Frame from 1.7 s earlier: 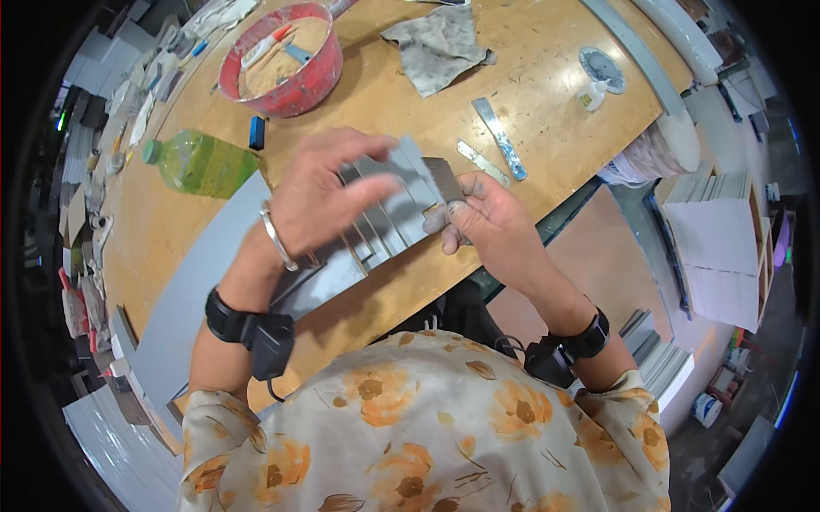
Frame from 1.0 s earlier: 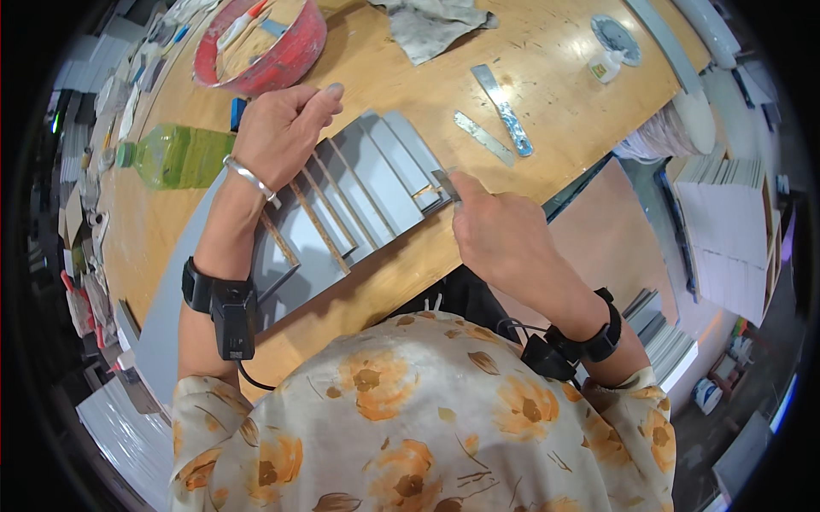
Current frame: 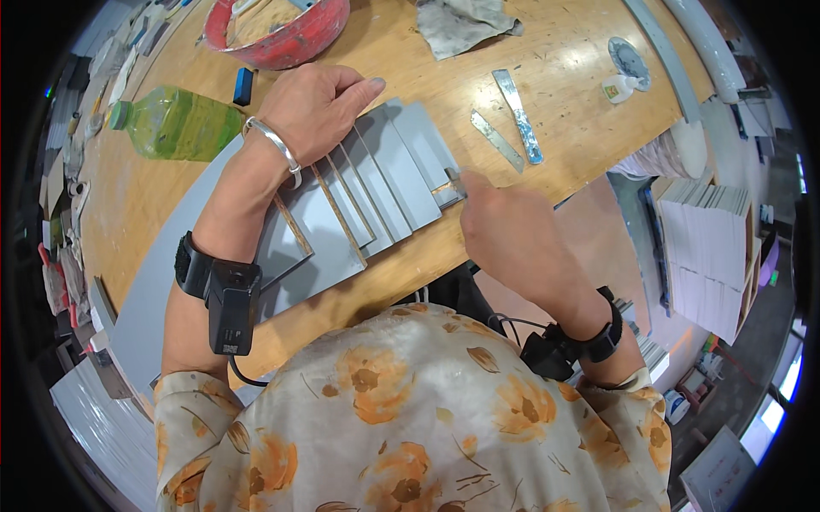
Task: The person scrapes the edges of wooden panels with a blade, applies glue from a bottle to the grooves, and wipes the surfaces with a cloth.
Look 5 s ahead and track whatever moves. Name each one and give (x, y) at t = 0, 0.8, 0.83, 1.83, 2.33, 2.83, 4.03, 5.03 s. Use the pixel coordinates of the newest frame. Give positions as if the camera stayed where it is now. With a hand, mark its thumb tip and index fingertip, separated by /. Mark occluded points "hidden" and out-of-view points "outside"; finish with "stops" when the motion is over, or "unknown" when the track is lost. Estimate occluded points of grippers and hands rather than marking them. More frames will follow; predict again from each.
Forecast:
thin steel blade with angled tip: (456, 183) (499, 174) (496, 177) (456, 183) (455, 182) (453, 184) (520, 75) (535, 88)
metal scraper with worn blue handle: (518, 116) (518, 116) (518, 116) (518, 116) (518, 116) (518, 116) (518, 116) (496, 180)
left hand: (379, 86)/(353, 100) (373, 87)/(348, 101) (372, 87)/(350, 99) (254, 83)/(257, 102) (258, 87)/(259, 105) (258, 88)/(256, 106) (262, 92)/(262, 108) (268, 87)/(263, 99)
right hand: (482, 210)/(482, 201) (515, 186)/(507, 170) (513, 185)/(506, 172) (493, 175)/(471, 172) (494, 177)/(486, 171) (489, 181)/(472, 177) (520, 118)/(518, 86) (487, 188)/(467, 155)

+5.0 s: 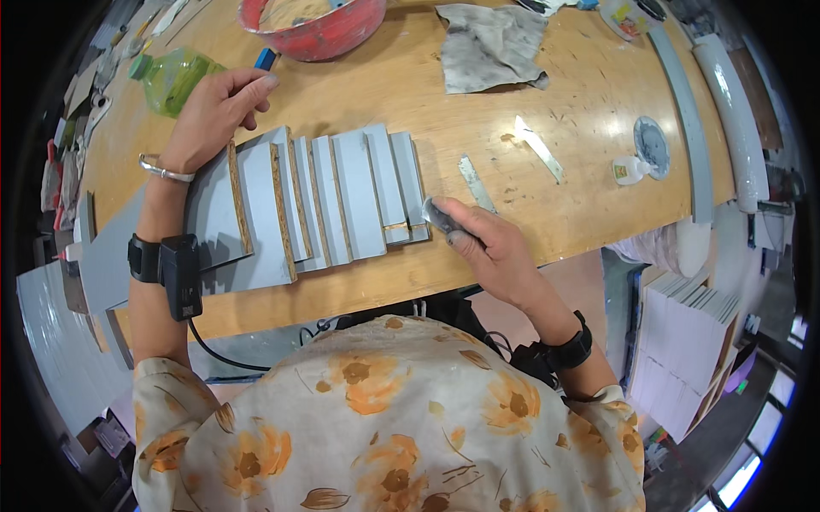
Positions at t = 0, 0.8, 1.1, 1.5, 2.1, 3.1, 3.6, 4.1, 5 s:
metal scraper with worn blue handle: (459, 232) (434, 222) (439, 217) (435, 218) (431, 225) (430, 222) (494, 214) (462, 273) (447, 232)
right hand: (450, 237)/(438, 198) (444, 229)/(418, 212) (451, 226)/(424, 199) (461, 228)/(427, 201) (459, 229)/(429, 212) (456, 226)/(430, 222) (483, 220)/(476, 187) (459, 243)/(432, 225) (454, 240)/(437, 198)

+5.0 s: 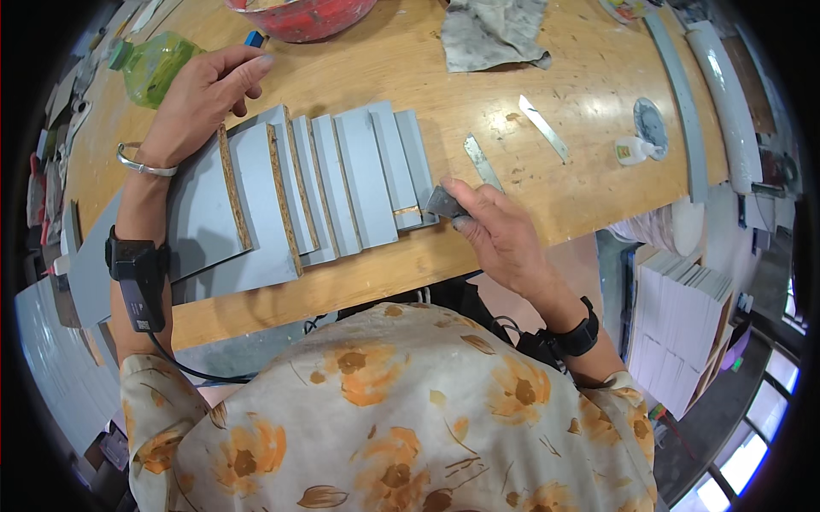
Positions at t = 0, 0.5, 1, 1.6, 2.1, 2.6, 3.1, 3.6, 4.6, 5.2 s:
metal scraper with worn blue handle: (461, 215) (447, 210) (465, 199) (460, 213) (452, 202) (499, 199) (479, 251) (467, 252) (443, 226) (449, 223)
right hand: (462, 223)/(446, 179) (451, 215)/(431, 174) (475, 211)/(451, 163) (458, 215)/(455, 206) (460, 203)/(449, 197) (480, 202)/(476, 179) (465, 229)/(440, 201) (454, 240)/(437, 203) (460, 253)/(440, 207) (466, 259)/(438, 211)

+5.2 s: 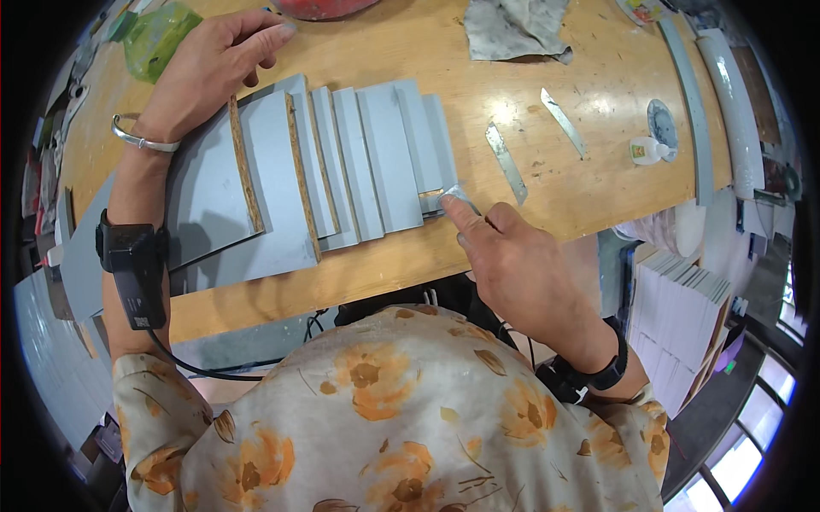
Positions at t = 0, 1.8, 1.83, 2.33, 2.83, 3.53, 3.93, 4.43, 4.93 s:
metal scraper with worn blue handle: (470, 212) (476, 221) (487, 211) (500, 184) (494, 187) (469, 177) (466, 150) (474, 154) (478, 170)
right hand: (486, 250)/(459, 200) (472, 241)/(453, 198) (477, 236)/(461, 189) (493, 205)/(455, 182) (490, 205)/(449, 187) (479, 171)/(443, 163) (466, 182)/(434, 180) (464, 178)/(433, 183) (466, 186)/(433, 190)

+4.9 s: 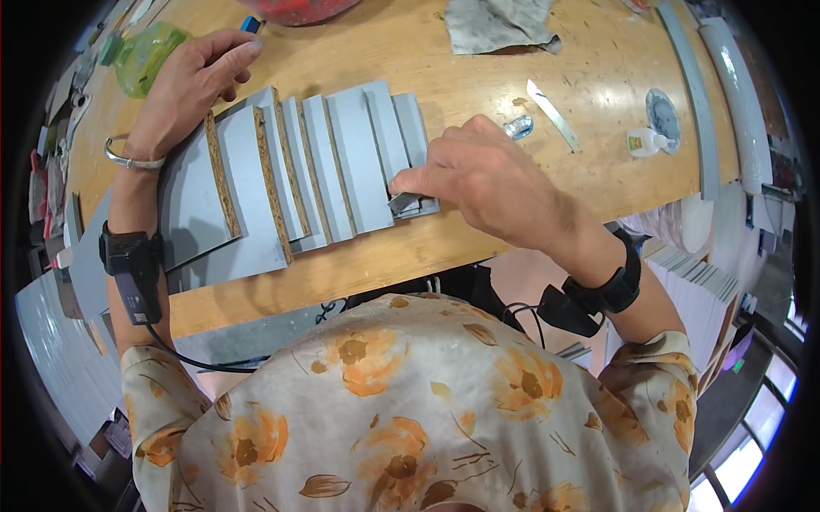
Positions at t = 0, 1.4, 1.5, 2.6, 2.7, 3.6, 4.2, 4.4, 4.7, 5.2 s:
metal scraper with worn blue handle: (456, 168) (456, 225) (451, 222) (435, 221) (432, 223) (463, 230) (490, 158) (487, 161) (489, 171) (509, 173)
left hand: (253, 48)/(257, 48) (257, 46)/(255, 49) (258, 45)/(257, 48) (256, 46)/(254, 50) (254, 45)/(257, 45) (241, 45)/(246, 40) (389, 192)/(412, 131) (400, 238)/(434, 167) (381, 232)/(415, 163) (356, 230)/(398, 109)
right hand: (444, 184)/(411, 189) (462, 246)/(455, 199) (459, 249)/(448, 201) (455, 257)/(441, 202) (440, 260)/(429, 215) (448, 249)/(445, 193) (489, 166)/(493, 127) (485, 169)/(487, 133) (490, 173)/(489, 142) (463, 186)/(479, 126)

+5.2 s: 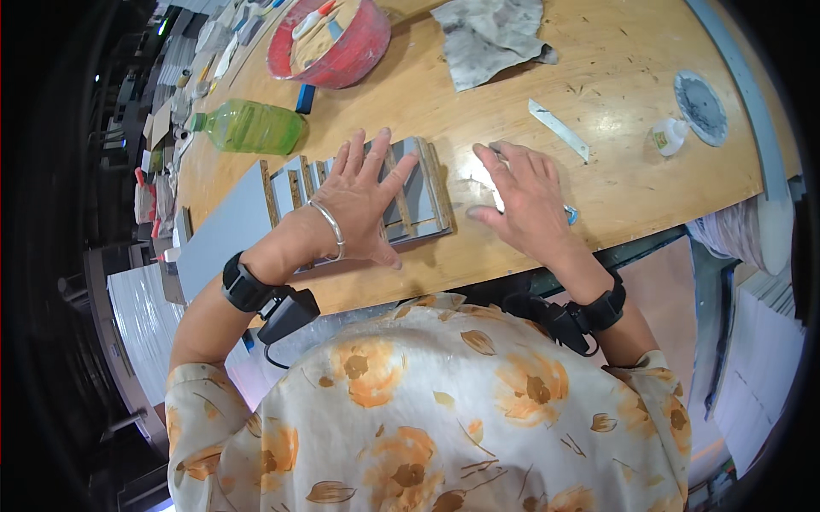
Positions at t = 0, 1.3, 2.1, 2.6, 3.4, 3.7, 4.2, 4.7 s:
metal scraper with worn blue handle: (525, 195) (528, 189) (528, 189) (514, 177) (524, 194) (531, 189) stops
stack of grey wooden panels: (304, 215) (314, 221) (336, 218) (336, 209) (313, 205) stops
left hand: (387, 248)/(408, 150) (374, 194)/(354, 122) (412, 153)/(393, 151) (417, 132)/(412, 138) (373, 109)/(395, 103) (394, 162)/(418, 139) (416, 201)/(424, 155) (313, 45)/(314, 41)
right hand: (479, 210)/(478, 154) (420, 244)/(429, 164) (481, 226)/(480, 175) (514, 204)/(505, 172) (533, 218)/(523, 182) (531, 199)/(513, 168) (623, 211)/(619, 186) (660, 170)/(685, 144)

